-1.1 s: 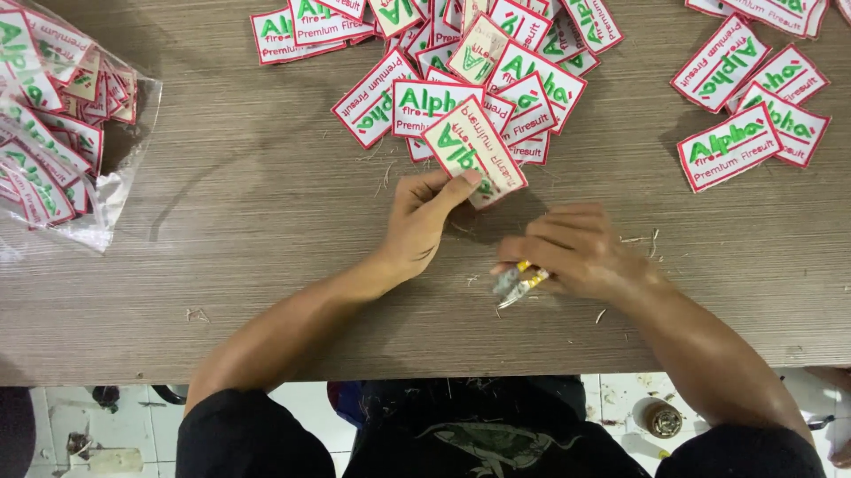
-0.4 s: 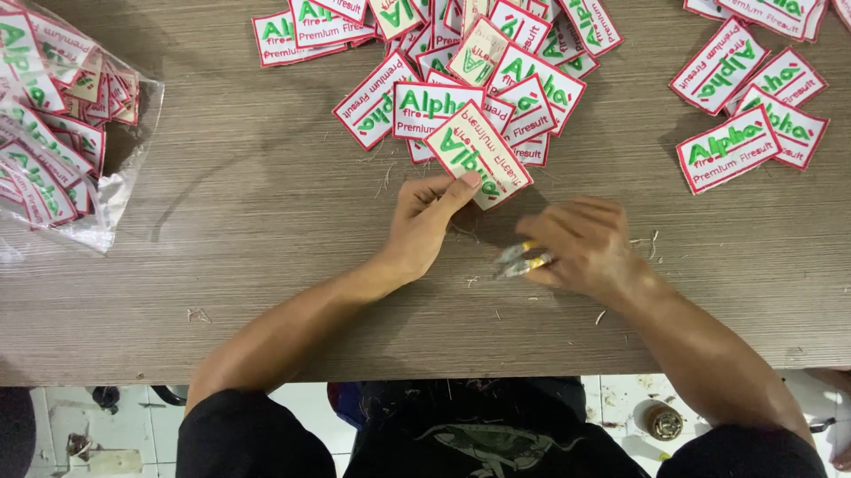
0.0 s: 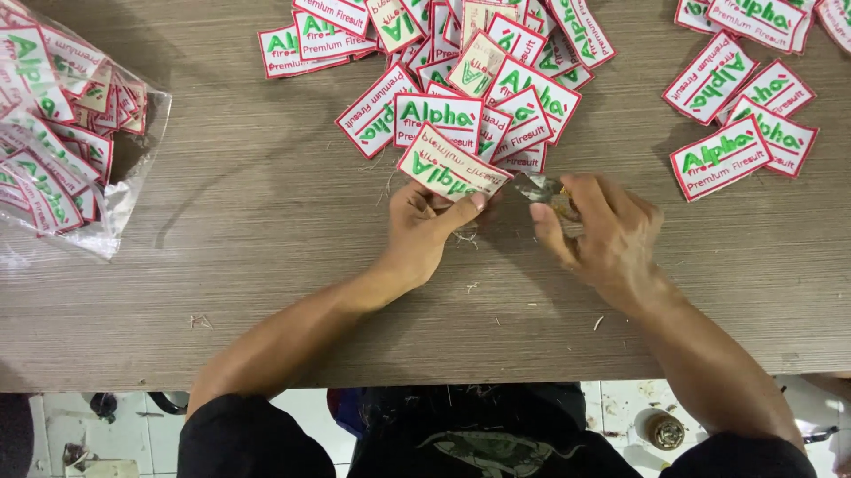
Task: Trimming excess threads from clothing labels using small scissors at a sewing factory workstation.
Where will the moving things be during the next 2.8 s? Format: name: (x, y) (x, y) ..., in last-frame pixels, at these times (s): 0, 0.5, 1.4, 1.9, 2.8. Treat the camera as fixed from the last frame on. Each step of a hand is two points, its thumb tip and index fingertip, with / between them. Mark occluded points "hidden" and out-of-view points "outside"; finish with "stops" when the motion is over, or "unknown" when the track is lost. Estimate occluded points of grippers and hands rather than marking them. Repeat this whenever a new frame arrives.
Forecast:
small yellow-handled thread snips: (548, 194) (548, 194) (547, 197) (541, 215) (536, 216)
left hand: (486, 198)/(470, 189) (490, 194)/(486, 177) (488, 200)/(486, 182) (476, 180)/(479, 175) (477, 191)/(483, 187)
right hand: (538, 214)/(562, 189) (535, 197)/(554, 177) (531, 199)/(550, 181) (522, 217)/(547, 203) (518, 215)/(548, 211)

